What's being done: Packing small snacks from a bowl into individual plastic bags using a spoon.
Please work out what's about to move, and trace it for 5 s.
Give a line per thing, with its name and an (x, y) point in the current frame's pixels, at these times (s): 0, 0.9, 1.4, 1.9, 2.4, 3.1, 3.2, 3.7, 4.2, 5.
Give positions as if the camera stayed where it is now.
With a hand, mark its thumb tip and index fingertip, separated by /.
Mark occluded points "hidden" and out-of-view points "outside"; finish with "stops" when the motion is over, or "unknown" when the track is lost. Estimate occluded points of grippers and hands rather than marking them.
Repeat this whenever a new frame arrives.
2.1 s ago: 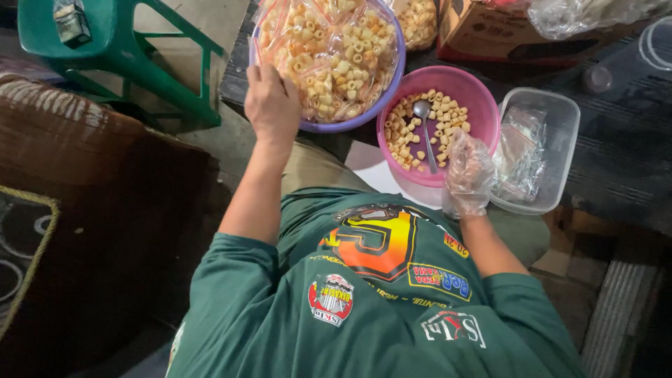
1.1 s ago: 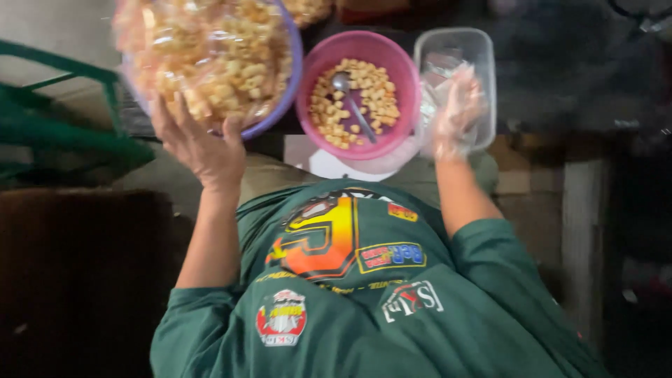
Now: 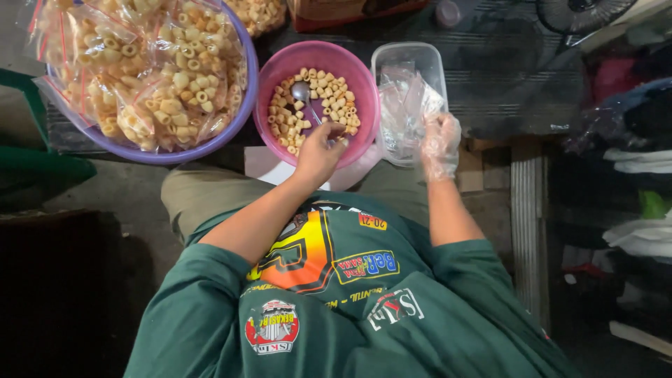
small clear zip bag: (426, 105) (341, 123) (338, 122) (320, 111) (338, 117) (334, 119) (334, 121) (331, 122) (332, 124) (333, 127)
left hand: (344, 144)/(344, 129) (334, 134)/(333, 109) (342, 125)/(343, 126) (313, 112)/(322, 108) (330, 119)/(333, 104) (338, 133)/(334, 121) (339, 136)/(333, 125) (334, 132)/(334, 132) (336, 134)/(334, 130) (331, 134)/(333, 127)
right hand: (430, 113)/(433, 119) (364, 135)/(363, 134) (335, 126)/(340, 136) (440, 105)/(430, 111) (358, 106)/(360, 105) (356, 114)/(346, 117) (339, 119)/(336, 124) (327, 117)/(328, 128) (336, 117)/(336, 125) (332, 115)/(332, 131)

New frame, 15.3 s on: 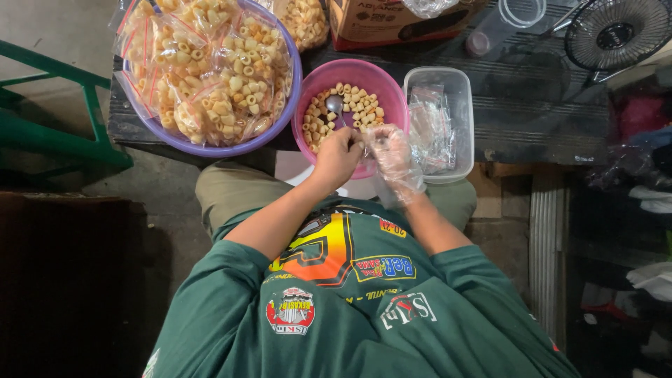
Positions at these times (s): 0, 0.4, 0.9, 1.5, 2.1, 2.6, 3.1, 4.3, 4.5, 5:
small clear zip bag: (363, 144) (349, 136) (358, 144) (356, 139) (354, 144) (352, 153) (357, 162) (348, 154) (343, 139) (314, 129)
left hand: (359, 146)/(359, 145) (350, 141)/(346, 142) (354, 152)/(361, 137) (352, 147)/(362, 120) (353, 148)/(358, 129) (352, 149)/(361, 140) (363, 154)/(366, 154) (352, 165)/(349, 145) (347, 151)/(338, 133) (331, 129)/(314, 118)
right hand: (363, 131)/(363, 138) (366, 155)/(356, 152) (358, 155)/(359, 154) (357, 159)/(358, 156) (354, 165)/(354, 148) (347, 158)/(351, 153) (347, 175)/(357, 166) (378, 143)/(382, 129) (385, 131)/(391, 116) (343, 161)/(344, 135)

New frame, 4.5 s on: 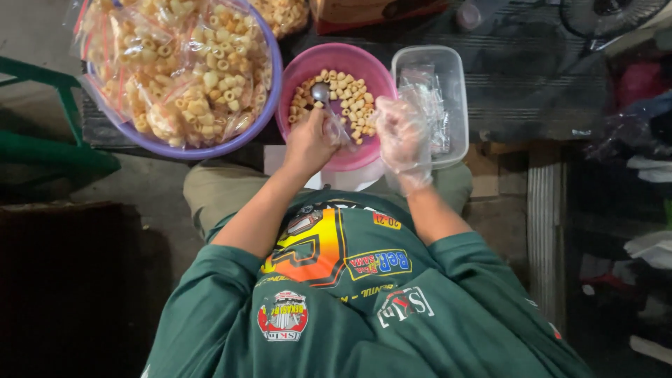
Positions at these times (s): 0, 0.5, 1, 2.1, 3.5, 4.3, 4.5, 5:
metal spoon: (327, 105) (327, 106) (323, 99) (356, 135) (357, 126) (352, 145) (357, 138) (359, 123)
small clear zip bag: (333, 128) (301, 120) (297, 120) (305, 117) (332, 126) (320, 119) (315, 121) (314, 119)
left hand: (338, 140)/(327, 122) (319, 119)/(301, 108) (313, 120)/(297, 110) (324, 121)/(306, 106) (344, 141)/(329, 118) (336, 129)/(317, 103) (331, 125)/(314, 103) (330, 124)/(311, 103)
right hand: (376, 118)/(381, 101) (335, 151)/(334, 123) (343, 123)/(342, 110) (378, 119)/(378, 120) (415, 106)/(412, 111) (362, 128)/(373, 130) (388, 120)/(381, 126) (373, 118)/(376, 116)

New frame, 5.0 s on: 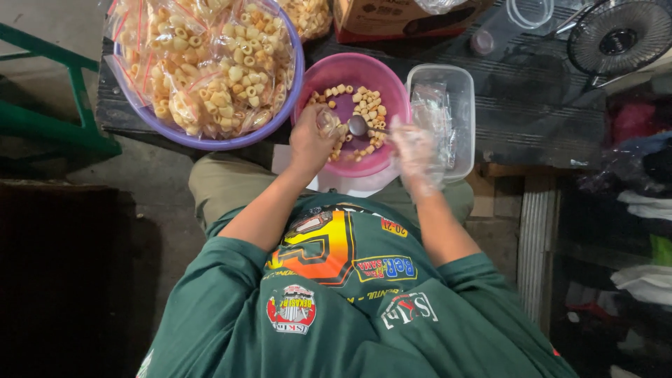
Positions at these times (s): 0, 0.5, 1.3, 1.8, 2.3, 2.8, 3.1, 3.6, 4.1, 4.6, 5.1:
metal spoon: (375, 130) (370, 146) (381, 133) (372, 130) (363, 152) (373, 149) (386, 140) (370, 136) (395, 118) (354, 140) (370, 151)
small clear zip bag: (329, 123) (328, 121) (344, 135) (317, 119) (320, 118) (321, 119) (325, 123) (343, 136) (340, 129) (321, 115) (324, 117)
left hand: (343, 129)/(327, 108) (342, 129)/(327, 109) (353, 147)/(342, 122) (335, 116)/(320, 105) (336, 121)/(323, 105) (338, 123)/(325, 106) (342, 129)/(328, 110) (359, 148)/(347, 124) (357, 140)/(342, 114) (336, 119)/(323, 105) (339, 121)/(324, 102)
right hand: (387, 128)/(390, 126) (395, 126)/(389, 136) (409, 125)/(411, 123) (394, 127)/(387, 126) (377, 138)/(372, 143) (413, 120)/(403, 137) (439, 119)/(418, 128) (387, 127)/(404, 127) (429, 100)/(426, 105) (371, 144)/(365, 143) (392, 139)/(396, 140)

